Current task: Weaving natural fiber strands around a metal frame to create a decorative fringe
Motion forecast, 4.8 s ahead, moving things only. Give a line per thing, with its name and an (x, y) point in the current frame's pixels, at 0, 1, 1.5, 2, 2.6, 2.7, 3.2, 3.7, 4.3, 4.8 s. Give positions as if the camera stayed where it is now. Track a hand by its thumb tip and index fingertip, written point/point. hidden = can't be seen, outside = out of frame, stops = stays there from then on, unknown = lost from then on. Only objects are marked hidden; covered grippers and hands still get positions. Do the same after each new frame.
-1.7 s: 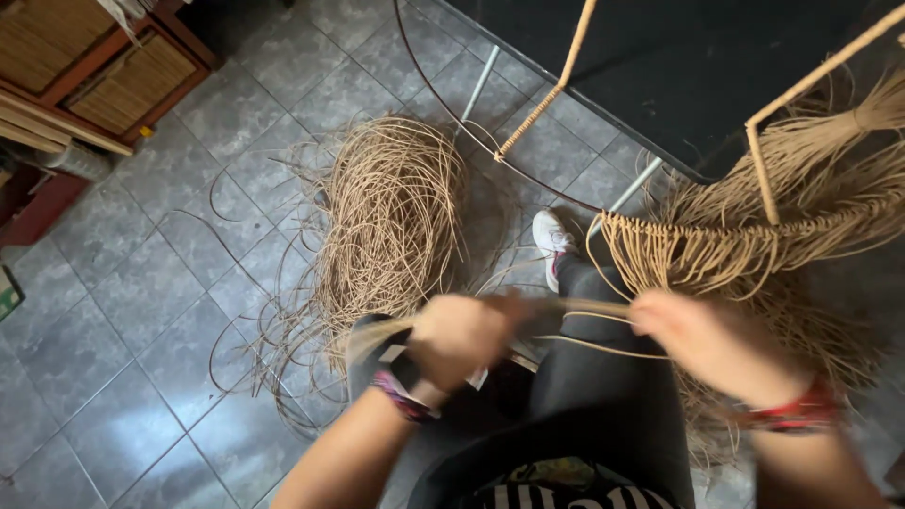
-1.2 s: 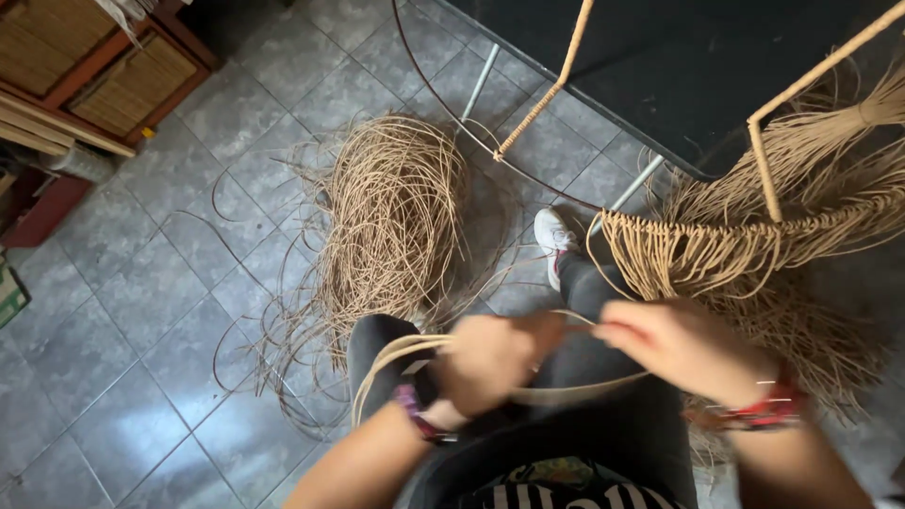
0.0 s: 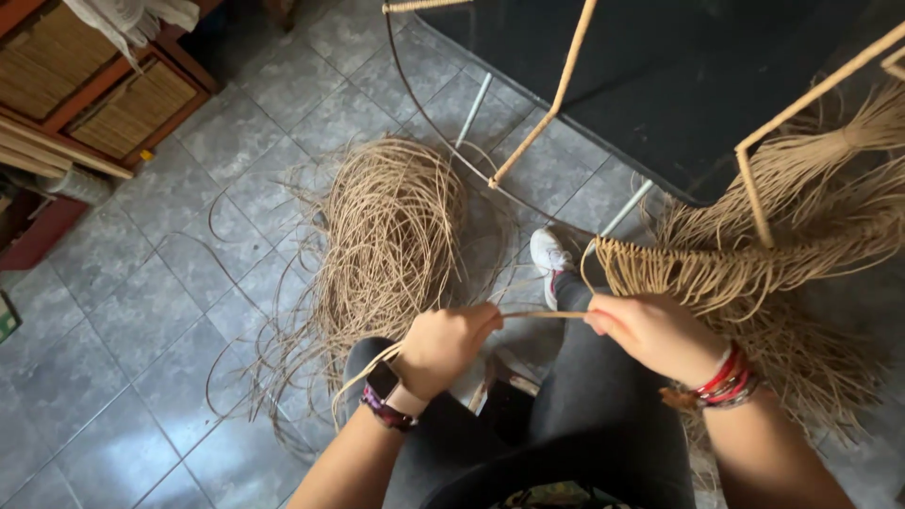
tan fiber strand: (544, 314) (516, 248) (530, 210) (570, 267) (572, 261) (569, 262) (563, 275) (564, 272) stops
left hand: (502, 324)/(492, 323) (542, 284)/(549, 267) (552, 250)/(552, 218) (574, 276)/(567, 281) (573, 264)/(563, 250) (571, 284)/(567, 270) (545, 296)/(544, 298) (569, 311)/(574, 322) (566, 337)/(556, 345) (576, 308)/(572, 327)
right hand: (599, 318)/(577, 303) (571, 252)/(560, 245) (566, 218)/(566, 207) (578, 292)/(569, 285) (580, 275)/(578, 279) (582, 273)/(575, 280) (567, 275)/(570, 271) stops

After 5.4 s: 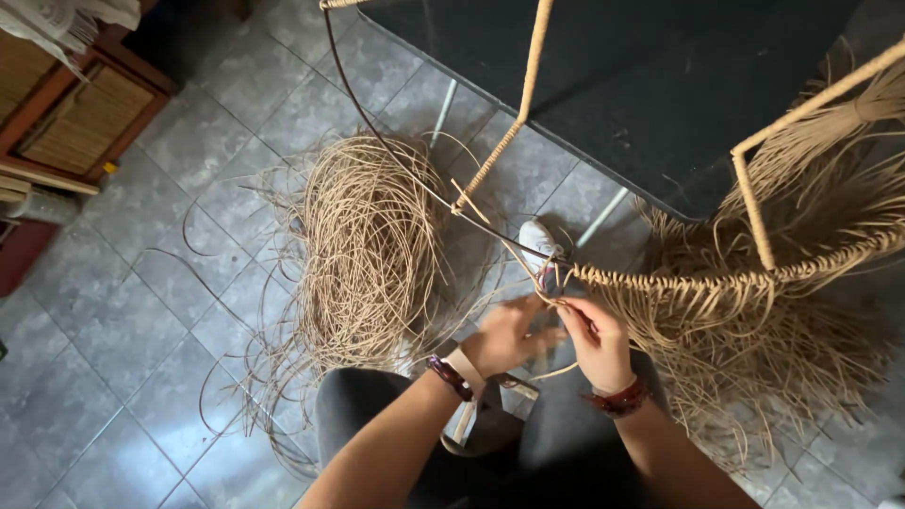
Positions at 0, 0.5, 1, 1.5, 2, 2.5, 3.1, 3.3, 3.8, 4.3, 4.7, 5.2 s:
tan fiber strand: (549, 300) (547, 303) (547, 305) (547, 302) (555, 301) (567, 294) (565, 278) (562, 279) (564, 287) (553, 297) (554, 305) (534, 269)
left hand: (560, 340)/(550, 311) (554, 337)/(553, 345) (572, 319)/(566, 327) (552, 337)/(543, 352) (507, 321)/(503, 323) (559, 289)/(554, 292) (561, 212)/(547, 222) (559, 203)/(543, 218) (529, 267)/(535, 266) (541, 321)/(544, 345) (549, 339)/(572, 317) (465, 324)/(472, 323)
right hand: (560, 307)/(555, 300) (559, 309)/(556, 302) (559, 312)/(554, 300) (562, 306)/(555, 298) (563, 316)/(554, 311) (574, 314)/(567, 302) (568, 328)/(560, 330) (566, 333)/(561, 336) (556, 344)/(543, 346) (547, 357)/(552, 357) (558, 269)/(568, 264) (475, 318)/(470, 314)

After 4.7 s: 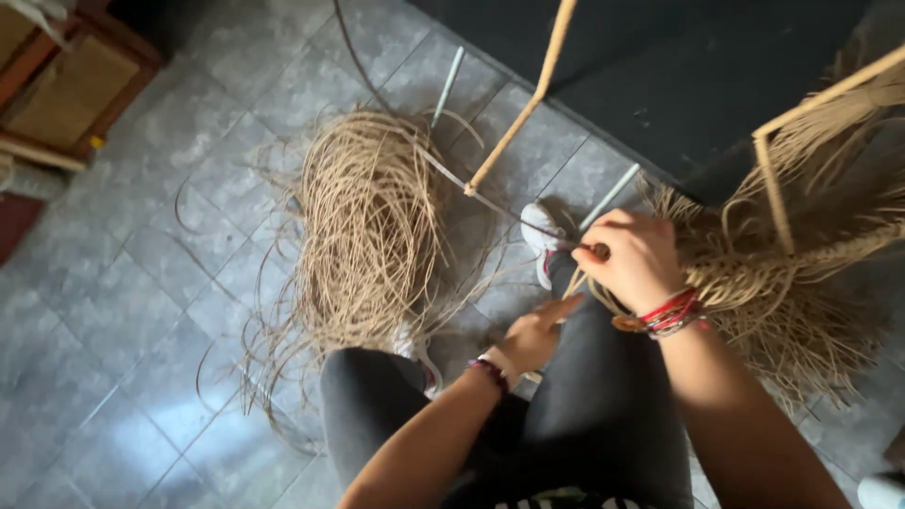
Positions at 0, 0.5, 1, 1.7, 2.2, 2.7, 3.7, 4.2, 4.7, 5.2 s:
tan fiber strand: (573, 286) (552, 249) hidden hidden hidden hidden hidden hidden hidden hidden
tan fiber strand: hidden hidden (386, 276) (364, 265) (405, 292) (474, 364) (480, 393) (479, 378) (468, 323) (507, 356)
left hand: (560, 321)/(585, 298) (474, 304)/(481, 303) (347, 286)/(353, 283) (308, 256)/(317, 249) (436, 328)/(447, 341) (344, 297)/(372, 296) (508, 421)/(500, 433) (427, 292)/(446, 292) (470, 371)/(468, 344) (460, 310)/(479, 290)
right hand: (575, 249)/(586, 245) (490, 298)/(485, 294) (397, 269)/(404, 264) (398, 269)/(413, 291) (406, 289)/(392, 300) (490, 361)/(468, 379) (517, 305)/(482, 320) (519, 377)/(504, 388) (519, 299)/(482, 290) (518, 357)/(501, 377)

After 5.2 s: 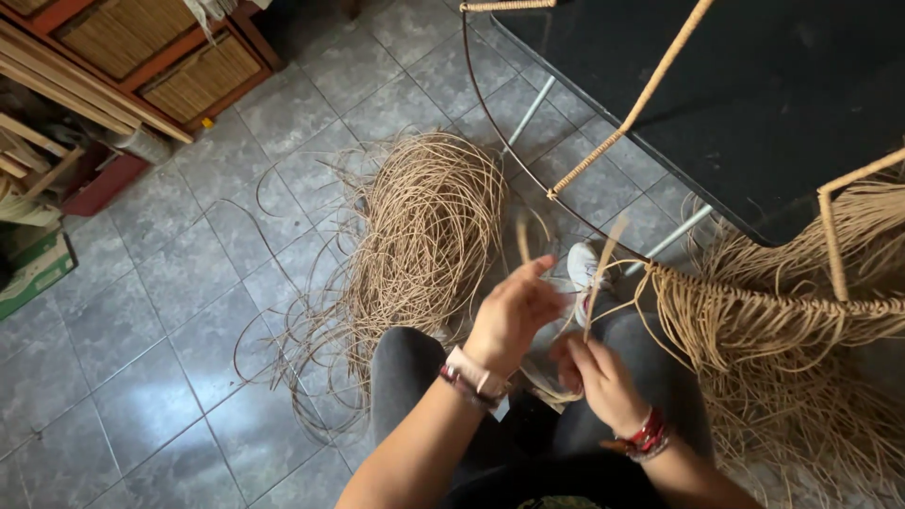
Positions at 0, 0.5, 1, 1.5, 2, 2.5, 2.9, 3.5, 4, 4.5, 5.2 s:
tan fiber strand: (566, 332) (582, 333) (574, 321) (570, 315) (624, 396) (653, 349) (613, 335) (585, 329) (601, 333) (582, 295) (590, 238)
left hand: (533, 277)/(549, 268) (566, 370)/(572, 349) (579, 295)/(611, 296) (579, 312)/(601, 330) (625, 403)/(615, 364) (495, 340)/(485, 328) (488, 339)/(496, 325) (518, 328)/(507, 324) (566, 331)/(565, 325) (560, 297)/(557, 270) (597, 265)/(592, 254)
right hand: (574, 337)/(553, 356) (592, 303)/(567, 326) (581, 368)/(569, 345) (584, 363)/(569, 335) (640, 387)/(631, 392) (734, 392)/(732, 396) (714, 371)/(706, 375) (667, 351)/(656, 343) (647, 348)/(629, 336) (634, 311)/(620, 308) (621, 257)/(629, 228)

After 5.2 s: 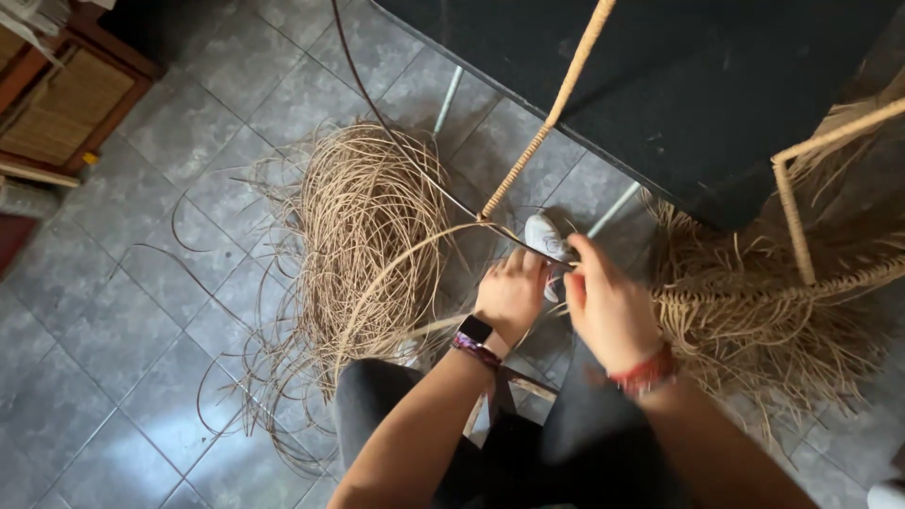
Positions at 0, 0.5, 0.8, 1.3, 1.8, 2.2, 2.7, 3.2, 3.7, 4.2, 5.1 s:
tan fiber strand: (534, 254) (582, 315) (582, 304) (567, 316) (571, 317) (580, 320) (574, 316) (567, 309) (566, 302) (567, 293) (580, 291)
left hand: (549, 276)/(541, 265) (579, 325)/(569, 320) (580, 270)/(581, 256) (559, 359)/(553, 370) (586, 408)/(575, 423) (590, 386)/(583, 415) (586, 419)/(573, 438) (567, 370)/(565, 376) (567, 343)/(571, 355) (507, 328)/(493, 327) (576, 214)/(563, 218)
right hand: (570, 279)/(573, 247) (571, 339)/(579, 320) (588, 307)/(586, 300) (578, 317)/(576, 311) (584, 319)/(578, 311) (589, 318)/(578, 312) (587, 319)/(573, 316) (577, 308)/(570, 311) (577, 309)/(570, 310) (595, 309)/(580, 307) (583, 319)/(571, 331)

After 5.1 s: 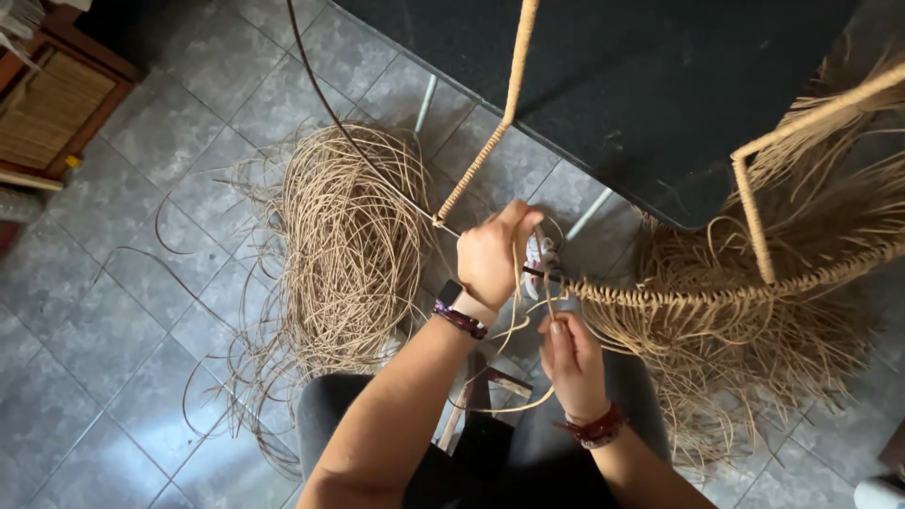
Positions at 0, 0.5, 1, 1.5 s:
left hand: (539, 219)/(529, 222) (536, 197)/(526, 213) (497, 317)/(516, 300) (509, 334)/(516, 355)
right hand: (553, 326)/(541, 337) (551, 338)/(544, 350) (535, 345)/(525, 358) (552, 341)/(547, 335)

